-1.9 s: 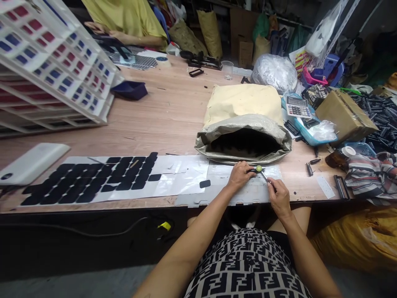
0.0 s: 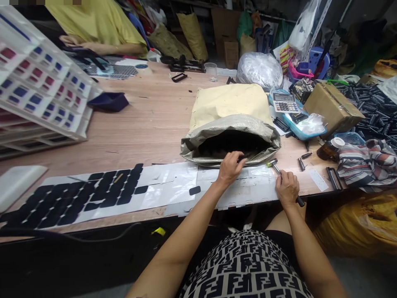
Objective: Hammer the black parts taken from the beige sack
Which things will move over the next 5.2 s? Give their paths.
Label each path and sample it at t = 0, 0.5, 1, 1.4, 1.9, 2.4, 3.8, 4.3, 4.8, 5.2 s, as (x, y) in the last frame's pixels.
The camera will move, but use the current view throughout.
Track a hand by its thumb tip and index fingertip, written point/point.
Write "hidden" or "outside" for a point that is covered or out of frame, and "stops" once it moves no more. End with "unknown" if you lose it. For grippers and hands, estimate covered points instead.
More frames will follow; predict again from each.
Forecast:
small hammer with yellow-green head: (283, 178) (280, 178) (262, 182) (259, 181) (277, 176) (281, 178) (273, 179) (263, 181) (274, 176) (283, 177)
black plastic part: (241, 157) (244, 171) (244, 170) (242, 171) (243, 171) hidden hidden hidden hidden hidden
black plastic part: hidden hidden hidden hidden hidden hidden (246, 172) (245, 171) (245, 170) (247, 185)
left hand: (245, 160)/(244, 158) (245, 173)/(245, 170) (245, 173)/(246, 169) (245, 172)/(246, 170) (245, 173)/(245, 170) (242, 219)/(243, 210) (245, 173)/(248, 169) (246, 173)/(248, 169) (245, 173)/(246, 170) (245, 188)/(247, 184)
right hand: (280, 176)/(280, 172) (278, 178)/(276, 173) (262, 182)/(259, 178) (259, 181)/(255, 177) (276, 175)/(274, 171) (280, 177)/(280, 173) (274, 179)/(271, 175) (263, 181)/(259, 178) (273, 177)/(271, 173) (282, 176)/(282, 172)

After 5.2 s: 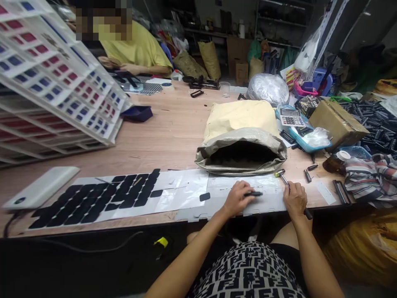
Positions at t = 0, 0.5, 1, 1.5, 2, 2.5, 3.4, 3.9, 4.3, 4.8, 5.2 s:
small hammer with yellow-green head: (289, 187) (289, 187) (289, 189) (289, 188) (289, 188) (271, 191) (289, 185) stops
black plastic part: hidden hidden hidden (248, 171) (252, 180) (252, 179) (253, 182) hidden hidden hidden hidden
black plastic part: hidden hidden hidden hidden hidden hidden hidden hidden hidden (246, 155) (251, 180)
left hand: (253, 197)/(254, 193) (247, 225)/(251, 222) (262, 157)/(256, 160) (252, 172)/(252, 168) (251, 182)/(251, 179) (251, 181)/(253, 178) (252, 185)/(253, 183) (249, 221)/(250, 213) (250, 155)/(247, 155) (249, 158)/(248, 156) (250, 182)/(251, 179)
right hand: (288, 186)/(288, 183) (288, 187)/(288, 183) (288, 188)/(288, 184) (288, 187)/(288, 183) (288, 187)/(286, 182) (272, 191)/(268, 187) (287, 186)/(287, 181) stops

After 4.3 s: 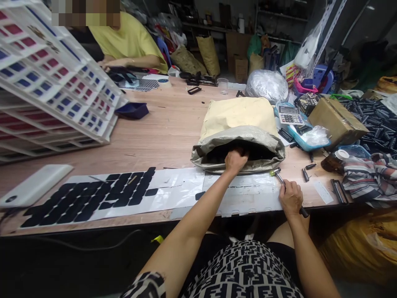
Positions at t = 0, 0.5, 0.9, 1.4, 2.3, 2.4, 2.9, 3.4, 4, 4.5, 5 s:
small hammer with yellow-green head: (285, 185) (285, 186) (285, 185) (267, 189) (284, 185) (285, 185) (284, 186) (285, 187) (285, 187) (285, 186) (266, 189)
black plastic part: hidden (243, 153) (248, 179) (249, 179) (248, 179) (249, 184) hidden hidden hidden hidden hidden
black plastic part: hidden hidden hidden hidden hidden hidden hidden hidden (239, 157) (250, 180) (251, 178)
left hand: (248, 154)/(244, 154) (246, 157)/(245, 154) (247, 181)/(248, 178) (249, 181)/(250, 177) (249, 182)/(249, 179) (249, 188)/(250, 185) (245, 220)/(249, 213) (242, 164)/(243, 162) (243, 160)/(241, 159) (249, 183)/(249, 178) (250, 181)/(250, 176)
right hand: (284, 185)/(284, 181) (285, 186)/(284, 181) (285, 186)/(284, 181) (268, 188)/(264, 184) (284, 184)/(283, 180) (283, 184)/(283, 180) (283, 185)/(283, 181) (283, 185)/(282, 182) (283, 186)/(282, 182) (283, 186)/(282, 181) (267, 190)/(263, 184)

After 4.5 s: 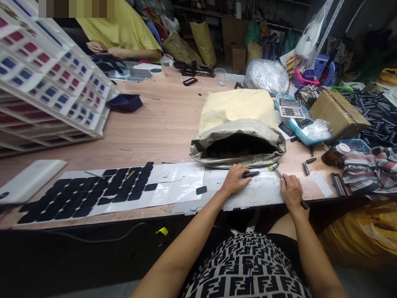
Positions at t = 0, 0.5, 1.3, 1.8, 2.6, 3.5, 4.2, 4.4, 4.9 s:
small hammer with yellow-green head: (285, 180) (267, 183) (285, 179) (288, 179) (288, 179) (287, 179) (267, 183) (262, 182) (287, 178)
black plastic part: (251, 174) (252, 172) (252, 173) (250, 213) hidden hidden hidden hidden hidden
left hand: (250, 177)/(249, 172) (250, 175)/(251, 171) (250, 175)/(250, 172) (246, 214)/(249, 209) (222, 151)/(225, 148) (249, 175)/(249, 171) stops
right hand: (284, 180)/(282, 175) (268, 184)/(264, 178) (284, 179)/(282, 175) (287, 179)/(287, 175) (286, 180)/(286, 176) (287, 180)/(286, 176) (267, 183)/(263, 179) (262, 183)/(258, 178) (285, 178)/(284, 174)

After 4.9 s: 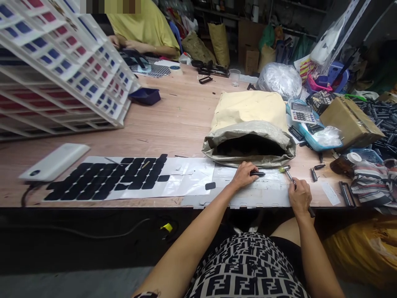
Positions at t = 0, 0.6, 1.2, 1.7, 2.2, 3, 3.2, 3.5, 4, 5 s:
small hammer with yellow-green head: (294, 183) (295, 183) (295, 184) (295, 185) (295, 186) (277, 190) (276, 190) (270, 189) (293, 185) (293, 184)
black plastic part: (257, 174) (253, 224) hidden hidden hidden hidden hidden hidden hidden hidden
left hand: (257, 176)/(258, 172) (249, 223)/(254, 222) (247, 152)/(240, 152) (246, 153)/(237, 153) (254, 177)/(254, 175) (257, 178)/(257, 175) (257, 179)/(257, 175) (258, 178)/(258, 176) (257, 180)/(256, 178) (238, 162)/(237, 160)
right hand: (293, 183)/(292, 178) (293, 183)/(293, 179) (293, 185)/(293, 180) (294, 185)/(293, 180) (294, 185)/(293, 180) (277, 189)/(274, 183) (276, 189)/(273, 184) (270, 189)/(267, 184) (294, 185)/(293, 181) (293, 185)/(293, 181)

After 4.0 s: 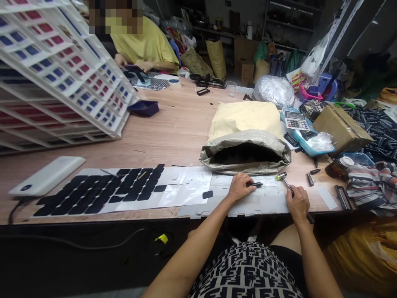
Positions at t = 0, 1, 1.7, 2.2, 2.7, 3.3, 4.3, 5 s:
small hammer with yellow-green head: (290, 190) (290, 189) (291, 191) (285, 191) (270, 192) (293, 188) stops
black plastic part: hidden hidden (245, 176) (256, 180) (254, 180) (256, 181) hidden hidden
left hand: (255, 186)/(254, 184) (235, 169)/(234, 167) (246, 176)/(246, 173) (254, 183)/(254, 180) (255, 183)/(255, 179) (255, 183)/(254, 180) (246, 202)/(248, 201) (232, 162)/(228, 161)
right hand: (290, 189)/(290, 185) (290, 189)/(290, 185) (290, 191)/(289, 186) (285, 191)/(283, 186) (270, 192)/(267, 187) (292, 188)/(291, 183) stops

